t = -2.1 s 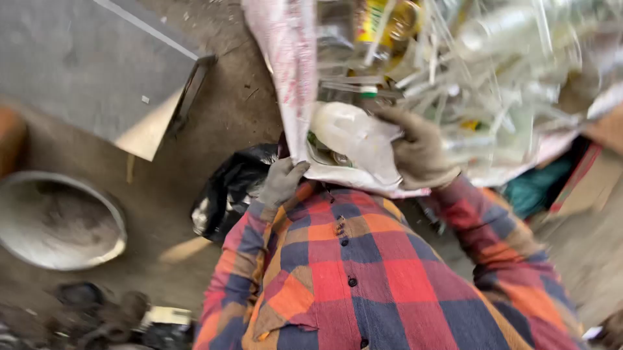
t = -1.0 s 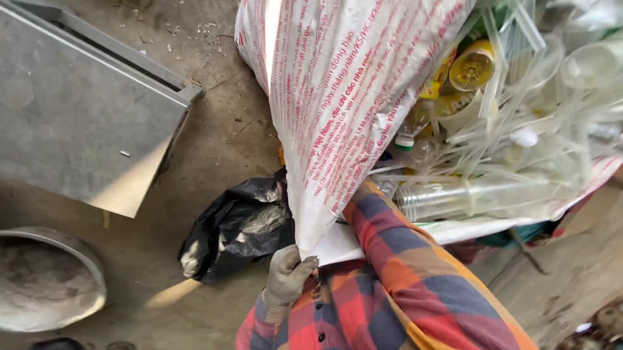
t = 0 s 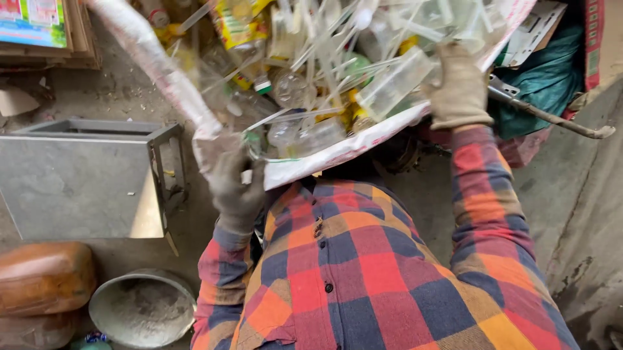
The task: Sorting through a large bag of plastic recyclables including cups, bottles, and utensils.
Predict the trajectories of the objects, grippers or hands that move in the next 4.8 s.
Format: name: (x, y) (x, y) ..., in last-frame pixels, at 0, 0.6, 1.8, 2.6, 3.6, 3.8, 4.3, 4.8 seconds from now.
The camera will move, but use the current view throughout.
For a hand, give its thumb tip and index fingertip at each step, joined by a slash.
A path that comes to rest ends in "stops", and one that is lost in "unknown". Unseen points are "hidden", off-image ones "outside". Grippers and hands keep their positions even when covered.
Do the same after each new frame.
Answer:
large white woven sack with red print: (302, 78) (274, 86) stops
tall stack of clear plastic cups: (397, 84) (300, 142) (257, 122) (250, 137) (227, 157) (216, 159) (203, 132) (235, 107)
short stack of clear plastic cups: hidden hidden outside (243, 120) (200, 148) (187, 152) (162, 132) (208, 97)
small clear plastic cup: hidden (394, 82) (394, 82) (394, 82) (364, 98) (366, 94) (290, 121) (297, 125)
left hand: (259, 157)/(245, 141) (318, 159)/(292, 125) (280, 132)/(231, 115) (284, 145)/(246, 118) (268, 173)/(226, 146) (263, 172)/(219, 150) (258, 147)/(209, 132) (281, 127)/(232, 108)
right hand: (434, 75)/(441, 41) (329, 153)/(321, 119) outside (272, 165)/(256, 118) (362, 108)/(383, 89) (375, 112)/(376, 104) (307, 132)/(305, 128) (309, 147)/(303, 137)

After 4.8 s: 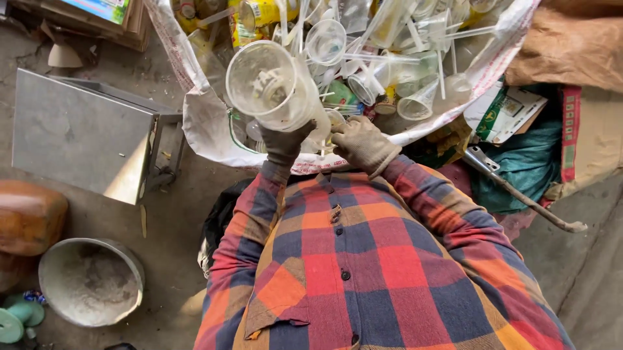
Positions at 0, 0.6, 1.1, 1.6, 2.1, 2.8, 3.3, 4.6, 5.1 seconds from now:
large white woven sack with red print: (336, 68) (336, 68) (336, 68) (336, 68) (327, 102) (334, 92) (331, 65) outside outside
tall stack of clear plastic cups: (282, 94) (299, 117) (303, 118) (332, 126) (402, 120) (359, 149) (378, 127) (352, 108) (352, 108)
stack of clear cups with white lettering: hidden hidden hidden hidden hidden hidden hidden outside (301, 86)
left hand: (317, 124)/(280, 95) (325, 140)/(288, 105) (298, 127)/(268, 95) (332, 133)/(309, 99) (321, 197)/(323, 196) (323, 206)/(321, 206) (321, 206)/(321, 205) (332, 130)/(322, 114) (333, 142)/(296, 82)
right hand: (334, 152)/(332, 141) (329, 147)/(339, 111) (313, 146)/(317, 111) (337, 137)/(336, 103) (431, 118)/(423, 104) (372, 156)/(359, 137) (376, 147)/(365, 127) outside (319, 137)/(323, 93)

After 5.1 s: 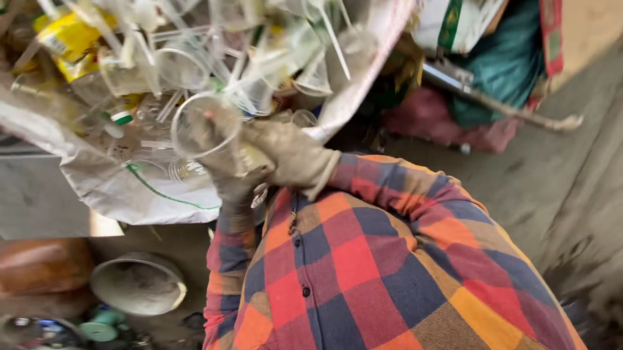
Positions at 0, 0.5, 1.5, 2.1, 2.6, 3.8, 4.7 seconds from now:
stack of clear cups with white lettering: (212, 131) (198, 143) (235, 128) (220, 67) (204, 72) (181, 94) (200, 117)
clear plastic cup: hidden hidden hidden hidden outside outside (184, 81)
left hand: (279, 169)/(205, 125) (231, 166)/(201, 129) (273, 137)/(215, 121) (260, 80)/(193, 59) (237, 83)/(166, 68) (215, 104)/(155, 102) (237, 123)/(178, 107)
right hand: (259, 177)/(240, 130) (244, 187)/(243, 130) outside (234, 51)/(207, 29) outside outside (200, 122)/(194, 120)

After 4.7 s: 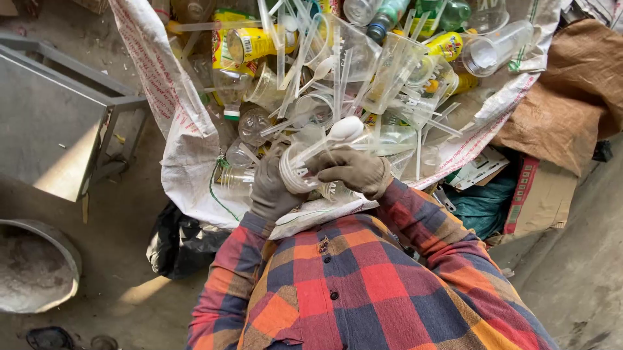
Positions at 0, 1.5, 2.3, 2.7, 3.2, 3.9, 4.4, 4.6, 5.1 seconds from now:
stack of clear cups with white lettering: (302, 167) (282, 166) (290, 151) (288, 158) (317, 170) (324, 131) (349, 117) (358, 119) (375, 133)
clear plastic cup: (391, 73) (391, 73) (391, 73) (391, 73) (391, 73) (379, 74) (365, 106) (372, 107) hidden
clear plastic cup: (350, 53) (358, 33) (351, 132) (358, 136) (331, 165) hidden hidden hidden hidden
clear plastic cup: (326, 146) (302, 150) (309, 122) (315, 144) hidden hidden hidden hidden hidden
left hand: (311, 182)/(282, 147) (300, 183)/(270, 152) (296, 166)/(267, 144) (293, 174)/(258, 146) (327, 186)/(307, 150) (329, 164)/(301, 117) (354, 145)/(328, 102) (355, 147)/(334, 102) (352, 162)/(368, 121)
right hand: (318, 178)/(308, 171) (375, 1)/outside (351, 153)/(343, 146) (362, 164)/(360, 156) (335, 183)/(319, 160) (404, 60)/(407, 57) (359, 150)/(364, 142) (376, 149)/(378, 138) (403, 88)/(393, 79)

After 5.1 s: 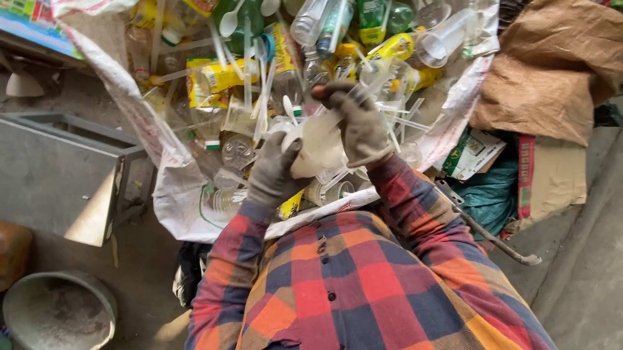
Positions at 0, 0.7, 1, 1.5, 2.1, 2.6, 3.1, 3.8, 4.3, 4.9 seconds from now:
stack of clear cups with white lettering: (316, 146) (267, 170) (298, 149) (302, 149) (270, 161) (268, 193) (231, 166) (161, 111) (184, 123) (184, 123)
frosted plastic cup: (448, 37) (437, 31) (370, 116) (303, 144) hidden hidden hidden hidden hidden hidden
clear plastic cup: hidden hidden hidden hidden (343, 109) (281, 179) (254, 133) hidden hidden hidden
clear lettered plastic cups: (349, 145) (349, 145) (349, 145) (349, 145) (349, 145) (349, 145) (349, 145) (349, 145) (349, 145) (346, 160)
left hand: (312, 176)/(297, 139) (285, 198)/(242, 172) (304, 171)/(276, 138) (315, 184)/(284, 142) (287, 181)/(248, 150) (296, 203)/(264, 172) (262, 179)/(232, 148) (185, 136)/(143, 116) (284, 111)/(257, 77) (267, 129)/(242, 96)
right hand: (328, 100)/(319, 94) (455, 29)/(462, 10) (401, 94)/(399, 89) (337, 58)/(352, 16) (366, 84)/(353, 83) (281, 156)/(257, 141) (245, 130)/(229, 99) (325, 144)/(343, 116) (372, 131)/(390, 115) (365, 157)/(348, 142)

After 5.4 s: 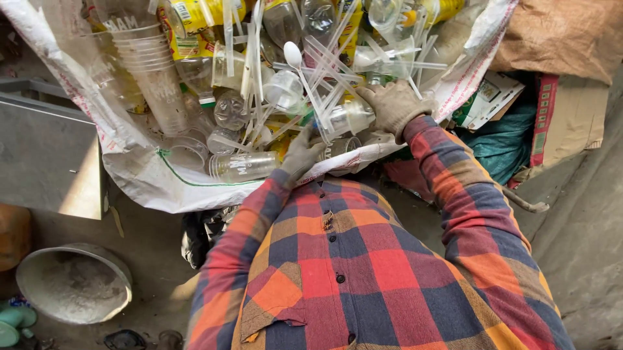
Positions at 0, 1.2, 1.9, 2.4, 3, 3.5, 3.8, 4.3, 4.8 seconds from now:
clear lettered plastic cups: (350, 117) (357, 126) (349, 111) (300, 118) (329, 123) (289, 130) (277, 133) (275, 139) (251, 134)
clear cup with white lettering: (394, 12) (394, 12) (394, 12) (394, 12) (394, 12) (394, 12) outside outside (332, 79)
left hand: (324, 144)/(317, 127) (283, 129)/(276, 95) (333, 120)/(293, 58) (315, 151)/(274, 95) (349, 140)/(322, 94) (308, 148)/(268, 110) (292, 152)/(268, 112) (293, 164)/(271, 126) (320, 117)/(284, 93)
right hand: (370, 132)/(360, 88) (365, 167)/(361, 83) (344, 143)/(353, 61) (395, 63)/(413, 56) (330, 154)/(327, 144) (424, 38)/(435, 21) (388, 24)/outside outside (381, 95)/(375, 44)

